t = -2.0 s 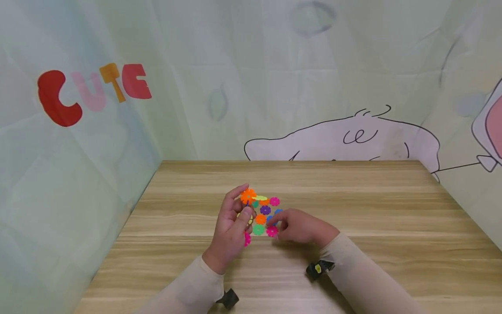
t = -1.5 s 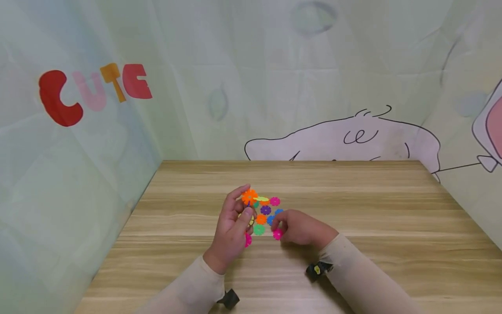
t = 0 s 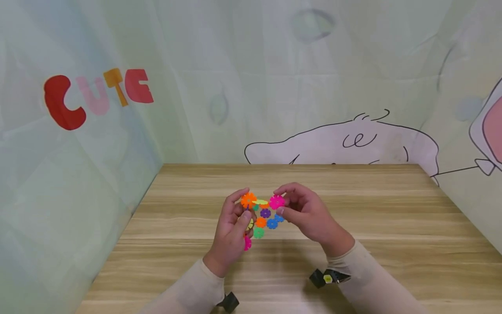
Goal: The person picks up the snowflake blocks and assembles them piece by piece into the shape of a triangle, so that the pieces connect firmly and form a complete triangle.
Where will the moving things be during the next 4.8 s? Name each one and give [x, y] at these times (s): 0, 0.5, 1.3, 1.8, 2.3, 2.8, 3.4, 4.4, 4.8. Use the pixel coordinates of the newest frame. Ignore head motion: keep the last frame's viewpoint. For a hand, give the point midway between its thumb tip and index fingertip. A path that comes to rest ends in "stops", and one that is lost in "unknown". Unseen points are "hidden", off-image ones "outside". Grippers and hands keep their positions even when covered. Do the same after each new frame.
blue snowflake block: [280, 218] [280, 218] [280, 218] [280, 218] [280, 218] [280, 218] [280, 216] [289, 218] [281, 202]
right hand: [267, 201] [264, 203] [263, 204] [261, 202] [267, 196] [272, 209] [270, 218] [276, 220] [270, 200]

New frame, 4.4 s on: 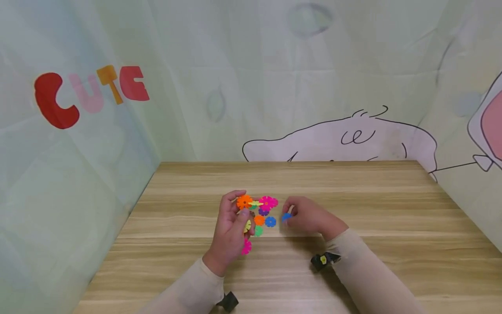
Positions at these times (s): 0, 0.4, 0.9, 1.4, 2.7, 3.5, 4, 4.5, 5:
blue snowflake block: [287, 216] [280, 200] [278, 201] [277, 204] [275, 211] [272, 207] stops
left hand: [237, 199] [236, 199] [235, 199] [235, 200] [245, 206] [241, 202] stops
right hand: [275, 218] [268, 199] [268, 201] [267, 204] [262, 210] [264, 196] [262, 201] [265, 207] [266, 207]

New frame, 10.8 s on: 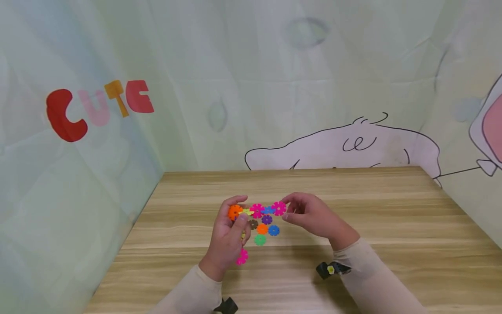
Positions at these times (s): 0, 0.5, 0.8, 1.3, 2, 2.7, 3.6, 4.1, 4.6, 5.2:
blue snowflake block: [274, 230] [274, 230] [273, 230] [274, 231] [281, 217] [290, 205] [291, 208] [290, 207] [290, 209] [286, 207]
right hand: [271, 210] [263, 225] [262, 230] [265, 231] [270, 217] [281, 205] [279, 208] [278, 208] [277, 209] [273, 204]

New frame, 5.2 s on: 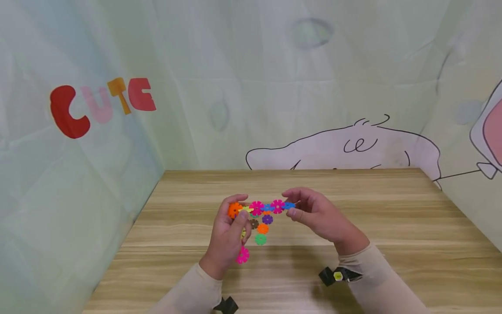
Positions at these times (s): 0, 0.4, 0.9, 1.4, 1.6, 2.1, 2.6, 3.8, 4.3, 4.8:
multicolored snowflake block assembly: [236, 210] [241, 210] [244, 211] [248, 210] [248, 211] [244, 219] [237, 226] [239, 233] [237, 233] [230, 238]
pink snowflake block: [256, 208] [262, 210] [265, 208] [268, 209] [268, 209] [261, 218] [252, 225] [256, 233] [253, 233] [247, 240]
blue snowflake block: [267, 208] [272, 210] [275, 208] [279, 207] [279, 208] [272, 218] [264, 224] [267, 233] [265, 234] [259, 240]
pink snowflake block: [278, 206] [282, 212] [287, 211] [289, 208] [286, 211] [280, 219] [273, 227] [278, 232] [277, 234] [270, 239]
blue snowflake block: [289, 206] [293, 211] [297, 209] [299, 207] [299, 207] [292, 213] hidden [289, 234] [289, 235] [281, 240]
left hand: [238, 203] [241, 203] [239, 201] [230, 202] [236, 206] [232, 201] [226, 198] [225, 199] [222, 198] [216, 205]
right hand: [275, 204] [265, 214] [267, 210] [270, 206] [270, 205] [263, 211] [256, 218] [263, 219] [267, 209] [258, 219]

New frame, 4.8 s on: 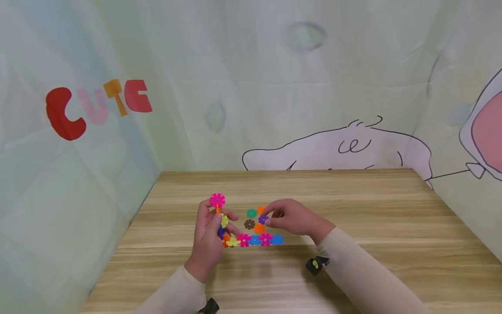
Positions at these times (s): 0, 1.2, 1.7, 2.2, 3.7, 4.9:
multicolored snowflake block assembly: [227, 238] [224, 240] [225, 240] [233, 235] [238, 240] [239, 243]
pink snowflake block: [243, 240] [241, 241] [242, 241] [250, 237] [255, 243] [254, 250]
blue snowflake block: [255, 240] [252, 241] [253, 242] [261, 238] [266, 246] [265, 254]
pink snowflake block: [266, 239] [264, 240] [264, 240] [271, 237] [278, 247] [276, 256]
blue snowflake block: [277, 240] [275, 241] [274, 242] [282, 239] [289, 249] [287, 261]
light green snowflake block: hidden hidden [259, 226] [268, 201] [249, 199] [248, 203]
left hand: [213, 206] [211, 209] [213, 207] [224, 202] [227, 203] [228, 205]
right hand: [254, 219] [248, 233] [250, 223] [258, 199] [239, 200] [238, 203]

